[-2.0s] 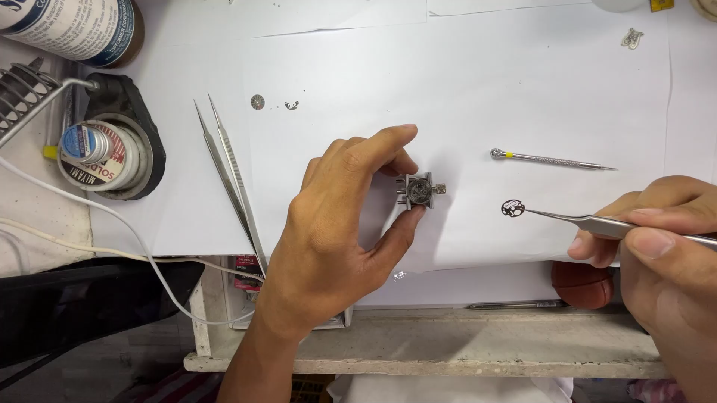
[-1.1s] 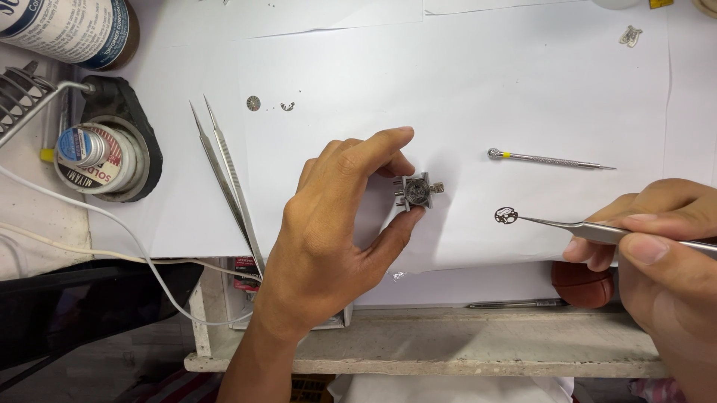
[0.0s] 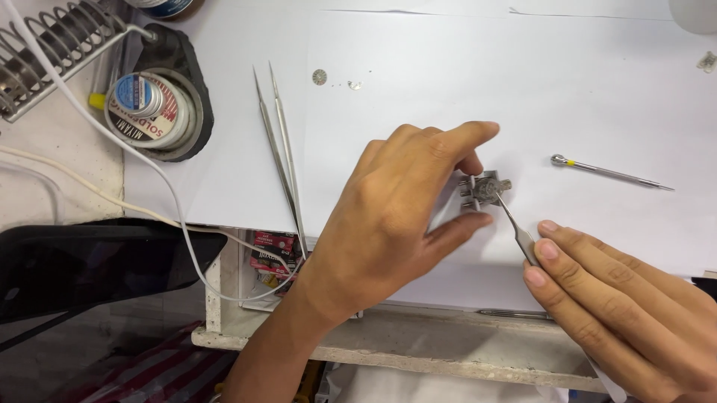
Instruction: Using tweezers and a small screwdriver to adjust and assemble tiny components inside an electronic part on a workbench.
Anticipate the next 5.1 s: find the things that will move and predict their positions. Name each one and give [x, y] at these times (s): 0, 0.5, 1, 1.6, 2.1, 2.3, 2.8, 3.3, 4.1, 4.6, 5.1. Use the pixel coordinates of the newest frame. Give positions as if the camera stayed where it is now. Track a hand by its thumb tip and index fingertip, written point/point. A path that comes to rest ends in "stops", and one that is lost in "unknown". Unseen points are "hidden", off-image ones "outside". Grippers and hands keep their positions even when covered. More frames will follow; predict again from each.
pointed steel tweezers: [530, 251] [535, 253] [547, 255] [534, 265] [531, 260] [530, 261] [530, 261] [530, 261] [536, 263] [609, 283] [625, 215]
small metal holder with watch movement: [484, 190] [480, 185] [488, 185] [491, 187] [493, 189] [493, 189] [493, 189] [493, 190] [500, 191] [496, 192] [496, 196]
tiny round openwork metal plate: [488, 187] [503, 191] [513, 193] [497, 206] [491, 202] [491, 201] [492, 203] [493, 203] [495, 197] stops
left hand: [490, 215]/[489, 138] [482, 192]/[488, 138] [466, 192]/[492, 135] [467, 194]/[493, 138] [464, 193]/[493, 137] [466, 194]/[494, 139] [461, 195]/[492, 137] [462, 196]/[493, 139] [497, 192]/[500, 186] [498, 196]/[496, 182] [496, 197]/[495, 184]
right hand: [566, 301]/[531, 270] [565, 292]/[535, 269] [570, 307]/[545, 269] [557, 294]/[531, 280] [559, 299]/[527, 274] [556, 299]/[527, 275] [555, 291]/[528, 275] [559, 299]/[528, 274] [565, 306]/[541, 278] [590, 296]/[617, 267] [650, 225]/[657, 209]

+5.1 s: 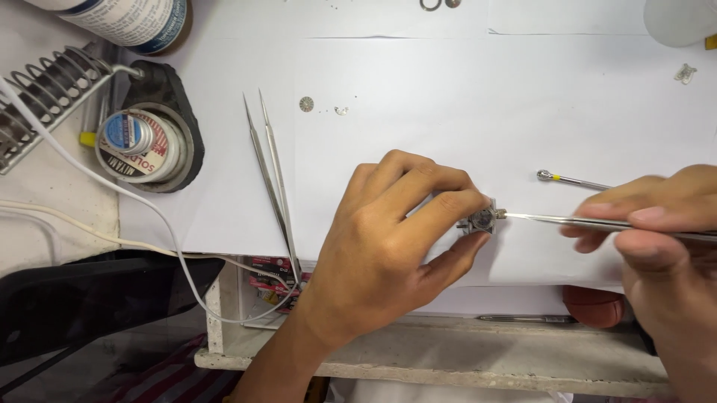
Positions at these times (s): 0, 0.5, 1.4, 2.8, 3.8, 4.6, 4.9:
pointed steel tweezers: [614, 226] [597, 236] [593, 239] [587, 242] stops
right hand: [638, 236]/[644, 219] [608, 241]/[613, 232] [604, 244]/[609, 239] [587, 254]/[596, 243] [597, 255]/[601, 243] [585, 255]/[594, 244] [583, 256]/[594, 245]

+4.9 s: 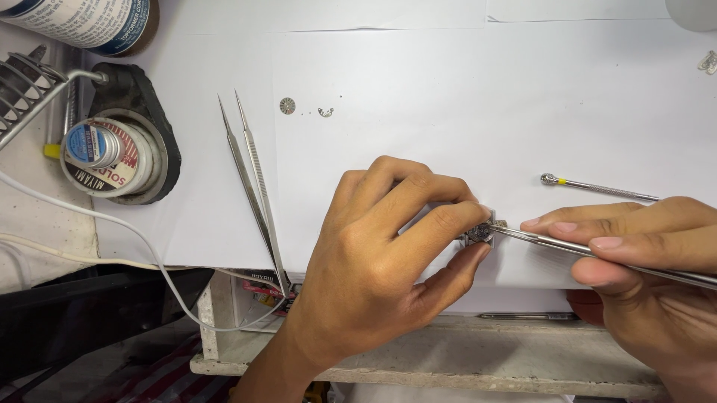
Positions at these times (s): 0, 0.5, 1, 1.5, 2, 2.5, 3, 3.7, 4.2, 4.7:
left hand: [480, 227]/[478, 221] [479, 226]/[476, 223] [479, 227]/[474, 221] [477, 226]/[475, 220] [476, 225]/[475, 220] [479, 226]/[477, 221] [478, 231]/[482, 224] [478, 221]/[476, 237] stops
right hand: [590, 267]/[602, 256] [603, 263]/[610, 251] [591, 263]/[604, 252] [608, 262]/[615, 248] [606, 266]/[610, 250] [607, 266]/[615, 248] [613, 258]/[622, 245] [604, 266]/[610, 254] [602, 265]/[604, 256] [606, 267]/[605, 258]

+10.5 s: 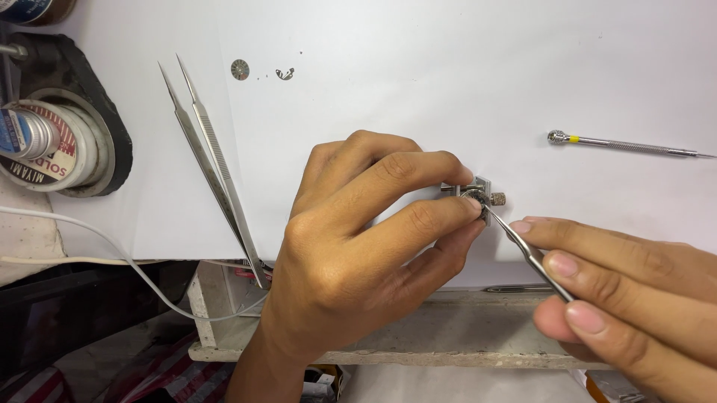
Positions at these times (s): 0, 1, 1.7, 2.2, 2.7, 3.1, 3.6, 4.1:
pointed steel tweezers: [562, 291] [577, 280] [578, 280] [576, 280] [582, 280] [582, 285] [577, 280] [572, 281]
left hand: [478, 197]/[463, 216] [475, 193]/[462, 207] [466, 187]/[463, 207] [465, 196]/[459, 209] [467, 199]/[462, 207] [470, 195]/[461, 209] [478, 197]/[460, 211] [475, 203]/[459, 209]
right hand: [543, 319]/[577, 297] [582, 329]/[568, 240] [578, 325]/[563, 239] [583, 301]/[559, 238] [582, 302]/[553, 233] [579, 314]/[556, 238] [581, 306]/[549, 238] [580, 306]/[544, 238]

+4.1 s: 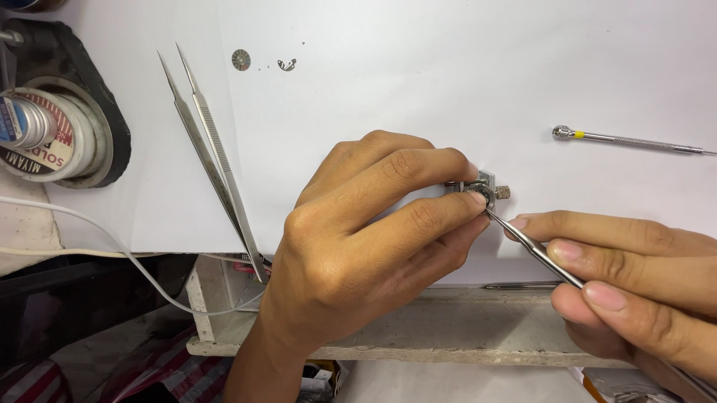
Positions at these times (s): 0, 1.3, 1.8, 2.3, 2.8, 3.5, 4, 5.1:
pointed steel tweezers: [575, 280] [565, 284] [565, 284] [571, 283] [620, 261] [686, 157] [655, 169] [667, 178]
left hand: [482, 201]/[466, 206] [480, 192]/[470, 204] [479, 195]/[462, 214] [478, 192]/[462, 211] [482, 196]/[462, 207] [484, 211]/[450, 171] [483, 205]/[442, 183] [478, 354]/[456, 364]
right hand: [582, 305]/[548, 237] [563, 311]/[559, 236] [559, 310]/[572, 246] [568, 307]/[563, 235] [622, 280]/[626, 236] [699, 188]/[687, 150] [673, 200]/outside [630, 179]/[689, 170]

